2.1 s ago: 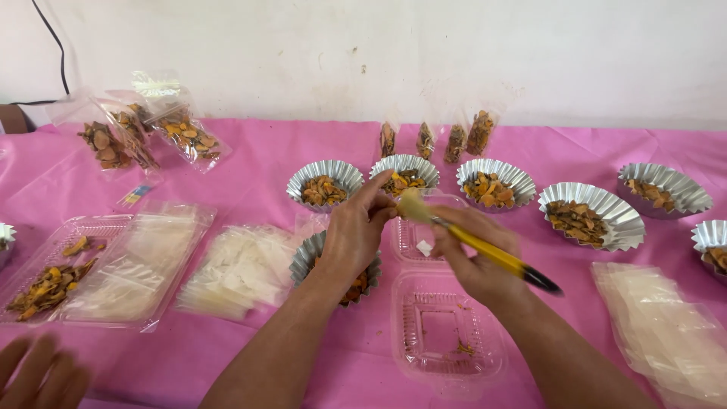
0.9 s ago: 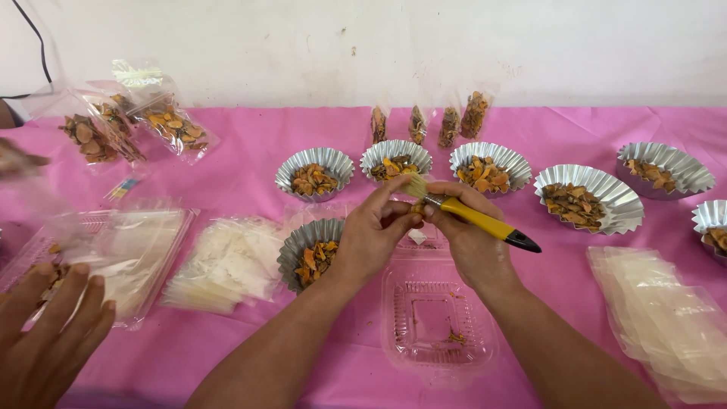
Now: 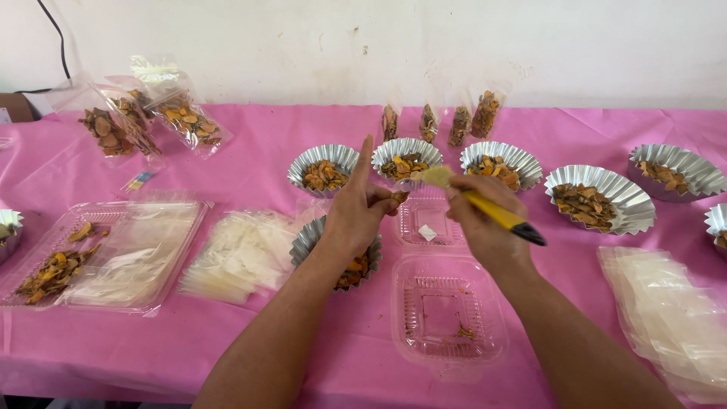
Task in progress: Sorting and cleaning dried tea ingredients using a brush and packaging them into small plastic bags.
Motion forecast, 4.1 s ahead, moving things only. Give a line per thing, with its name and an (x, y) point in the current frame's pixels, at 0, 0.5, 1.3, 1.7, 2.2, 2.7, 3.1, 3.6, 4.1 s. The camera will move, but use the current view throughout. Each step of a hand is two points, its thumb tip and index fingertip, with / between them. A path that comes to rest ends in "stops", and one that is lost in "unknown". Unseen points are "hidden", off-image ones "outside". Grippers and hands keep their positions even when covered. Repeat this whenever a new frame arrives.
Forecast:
yellow-handled brush: (479, 203) (478, 220) (512, 190) (509, 190) (500, 201) (475, 226) (463, 224) (467, 215) (456, 226)
small round brown dried slice: (399, 198) (394, 206) (423, 300) stops
long curved tan dried slice: hidden hidden hidden hidden (381, 218) (394, 217) (405, 217) (420, 215) (423, 201)
left hand: (393, 206)/(367, 141) (390, 206)/(366, 143) (355, 233)/(369, 231) (345, 253)/(348, 262) (373, 228)/(372, 221) (396, 218)/(397, 204) (399, 216)/(401, 205) (425, 223)/(434, 204) (426, 210)/(423, 200)
right hand: (446, 202)/(446, 188) (436, 209)/(432, 198) (474, 177)/(474, 170) (472, 179)/(471, 172) (455, 198)/(450, 185) (436, 216)/(431, 201) (432, 218)/(428, 205) (422, 216)/(426, 196) (429, 216)/(427, 197)

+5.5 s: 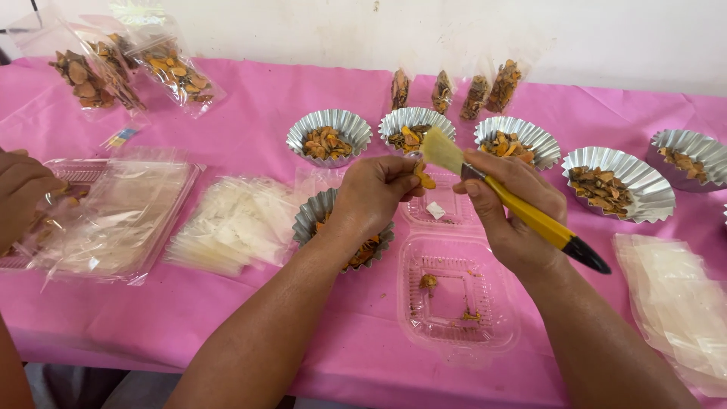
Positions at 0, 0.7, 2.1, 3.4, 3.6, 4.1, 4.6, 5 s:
yellow-handled brush: (511, 201) (561, 167) (537, 176) (486, 207) (508, 205) (487, 194) (473, 205) (464, 206)
long curved tan dried slice: (424, 176) (459, 322) stops
bright orange oval dried slice: hidden hidden hidden (409, 180) (412, 179) (434, 183) (431, 171) (435, 180)
left hand: (416, 179)/(423, 163) (421, 237)/(415, 242) (336, 206)/(353, 212) (398, 181)/(408, 169) (401, 182)/(408, 169) (431, 184)/(442, 172) (438, 181)/(443, 158) (430, 183)/(431, 170)
right hand: (463, 182)/(461, 167) (517, 148)/(505, 152) (495, 160)/(485, 164) (445, 202)/(437, 193) (453, 188)/(451, 169) (438, 190)/(439, 170) (446, 187)/(442, 174) (460, 186)/(444, 167)

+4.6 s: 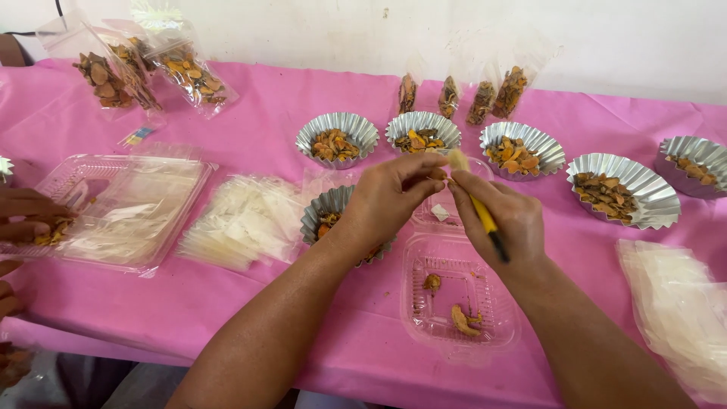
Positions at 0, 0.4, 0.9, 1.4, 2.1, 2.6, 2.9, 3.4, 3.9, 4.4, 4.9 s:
yellow-handled brush: (479, 208) (470, 209) (518, 185) (555, 173) (536, 176) (541, 177) (537, 176) (523, 186) (516, 186) (531, 186) (551, 173)
bright orange oval dried slice: (438, 174) (442, 182) (427, 171) (455, 200) (460, 302) stops
tiny dark brown dried piece: hidden hidden hidden hidden hidden hidden hidden (395, 194) (425, 183) (425, 172) (427, 175)
left hand: (445, 183)/(450, 161) (437, 186)/(438, 173) (418, 178)/(423, 165) (442, 202)/(451, 197) (341, 209)/(350, 213) (342, 204)/(351, 211) (349, 206)/(353, 215) (384, 193)/(381, 199) (421, 188)/(419, 184) (419, 181)/(417, 177) (414, 173)/(418, 173)
right hand: (453, 190)/(449, 177) (466, 189)/(451, 170) (479, 175)/(474, 156) (517, 152)/(513, 136) (508, 157)/(503, 145) (511, 157)/(505, 144) (507, 158)/(502, 145) (489, 169)/(482, 154) (478, 179)/(463, 160) (484, 181)/(470, 159) (502, 164)/(486, 149)

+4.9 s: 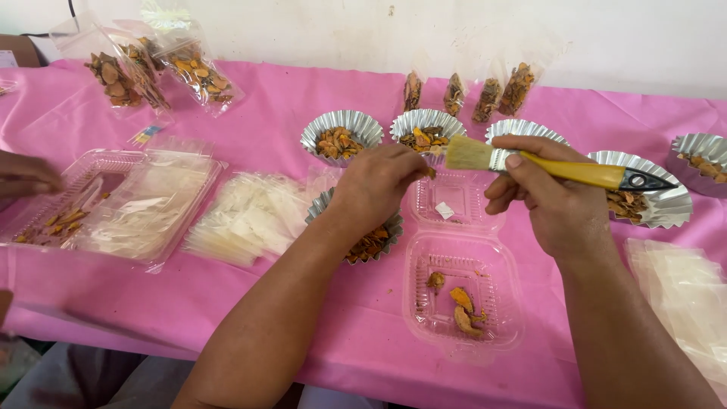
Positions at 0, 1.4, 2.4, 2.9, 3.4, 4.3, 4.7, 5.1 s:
yellow-handled brush: (557, 169) (552, 167) (489, 214) (521, 185) (504, 199) (461, 207) (503, 192) (525, 175)
tiny dark brown dried piece: (432, 173) (459, 285) stops
small orange dried slice: hidden hidden hidden (420, 178) (415, 180) (446, 185) (418, 172) (436, 181)
left hand: (419, 170)/(423, 170) (348, 206)/(356, 218) (418, 205)/(424, 177) (425, 182)/(419, 148) (418, 181)/(415, 143) (445, 188)/(444, 178) (422, 178)/(428, 161) (429, 185)/(438, 174)
right hand: (507, 161)/(490, 146) (515, 156)/(502, 147) (451, 200)/(438, 181) (477, 174)/(470, 157) (468, 186)/(457, 166) (448, 196)/(447, 162) (472, 185)/(458, 175) (495, 170)/(487, 157)

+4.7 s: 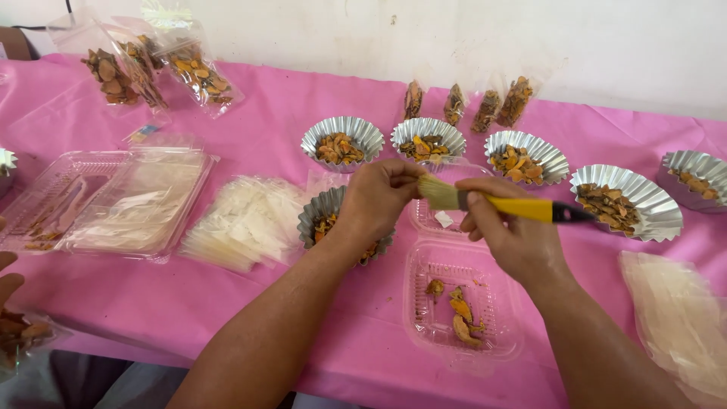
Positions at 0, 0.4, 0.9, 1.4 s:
yellow-handled brush: (503, 204) (525, 188) (552, 184) (547, 185)
small orange dried slice: (419, 182) (437, 191) (468, 300) (468, 300)
left hand: (423, 188)/(430, 171) (430, 195)/(439, 184) (393, 213)/(414, 220) (357, 219)/(363, 226)
right hand: (473, 196)/(459, 186) (495, 182)/(488, 169) (515, 170)/(506, 157) (513, 170)/(505, 161)

